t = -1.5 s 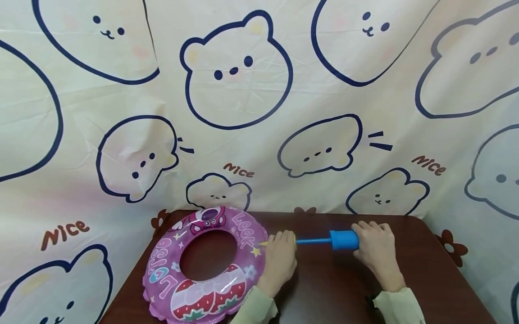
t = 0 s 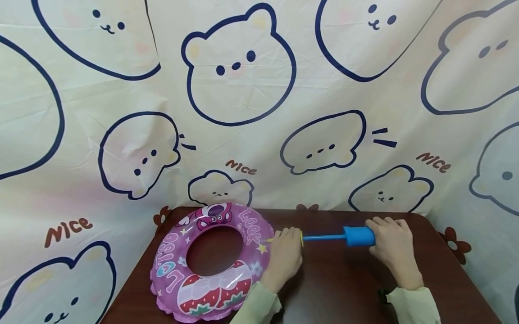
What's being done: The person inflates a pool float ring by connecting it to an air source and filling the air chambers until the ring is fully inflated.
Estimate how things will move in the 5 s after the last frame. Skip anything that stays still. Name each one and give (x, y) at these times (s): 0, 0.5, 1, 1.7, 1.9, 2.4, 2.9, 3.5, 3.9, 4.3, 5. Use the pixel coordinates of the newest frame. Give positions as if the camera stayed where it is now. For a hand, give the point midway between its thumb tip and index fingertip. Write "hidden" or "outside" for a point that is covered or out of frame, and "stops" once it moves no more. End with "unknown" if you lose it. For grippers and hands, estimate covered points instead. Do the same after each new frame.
blue hand pump with yellow nozzle: (345, 237) (325, 241) (324, 240) (340, 236) (331, 239) (318, 243) (338, 239) (341, 238) (325, 241) (318, 243) (350, 237)
right hand: (364, 233) (335, 238) (336, 238) (356, 234) (344, 237) (327, 241) (355, 238) (357, 234) (335, 239) (328, 240) (367, 235)

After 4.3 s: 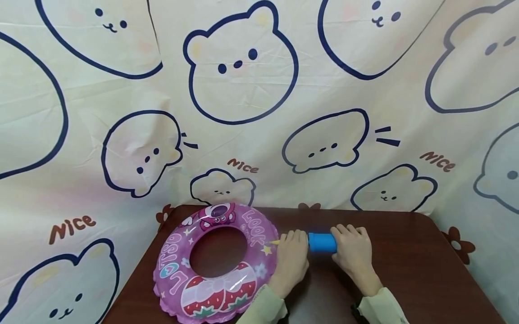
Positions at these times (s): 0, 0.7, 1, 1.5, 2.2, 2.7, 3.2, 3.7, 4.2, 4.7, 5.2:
blue hand pump with yellow nozzle: (319, 242) (352, 236) (340, 238) (321, 242) (347, 240) (355, 238) (332, 240) (321, 244) (341, 238) (355, 236) (333, 239)
right hand: (330, 240) (369, 235) (354, 235) (330, 240) (366, 241) (373, 237) (345, 239) (331, 241) (358, 237) (375, 236) (347, 238)

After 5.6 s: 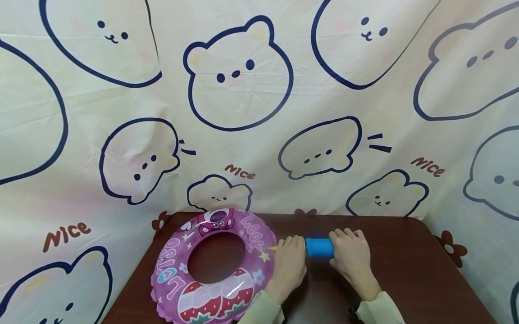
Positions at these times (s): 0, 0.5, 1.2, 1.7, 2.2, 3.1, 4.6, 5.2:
blue hand pump with yellow nozzle: (318, 248) (333, 241) (335, 243) (321, 246) (325, 246) (335, 243) (343, 240) (319, 246)
right hand: (328, 245) (350, 239) (350, 238) (330, 244) (337, 243) (349, 239) (361, 237) (329, 245)

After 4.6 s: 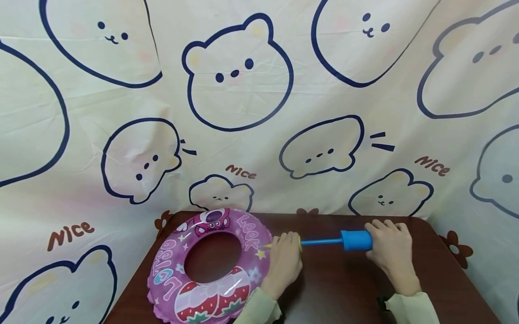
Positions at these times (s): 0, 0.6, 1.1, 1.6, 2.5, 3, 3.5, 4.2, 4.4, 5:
blue hand pump with yellow nozzle: (345, 240) (320, 247) (324, 245) (344, 241) (318, 246) (322, 245) (346, 241) (329, 245) (323, 247) (331, 245)
right hand: (363, 237) (331, 246) (336, 242) (360, 239) (328, 245) (334, 243) (366, 238) (340, 242) (333, 245) (345, 242)

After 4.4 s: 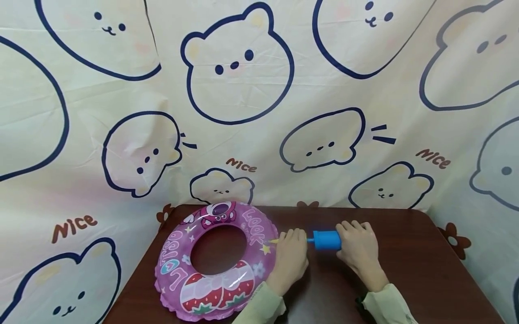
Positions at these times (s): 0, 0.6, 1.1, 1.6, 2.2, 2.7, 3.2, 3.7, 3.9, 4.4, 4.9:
blue hand pump with yellow nozzle: (323, 240) (330, 237) (348, 236) (330, 239) (319, 242) (340, 237) (340, 237) (322, 242) (320, 243) (330, 237) (350, 232)
right hand: (333, 238) (345, 235) (365, 235) (342, 236) (328, 240) (359, 237) (355, 234) (332, 239) (329, 240) (347, 235) (373, 231)

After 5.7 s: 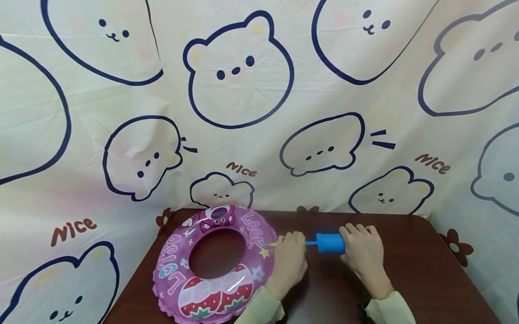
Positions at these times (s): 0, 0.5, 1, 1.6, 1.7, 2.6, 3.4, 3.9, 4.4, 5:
blue hand pump with yellow nozzle: (325, 243) (321, 245) (345, 241) (352, 240) (349, 240) (320, 246) (350, 240) (353, 240) (334, 243) (323, 246)
right hand: (336, 241) (331, 244) (365, 240) (372, 238) (367, 238) (330, 244) (372, 240) (372, 238) (348, 241) (332, 244)

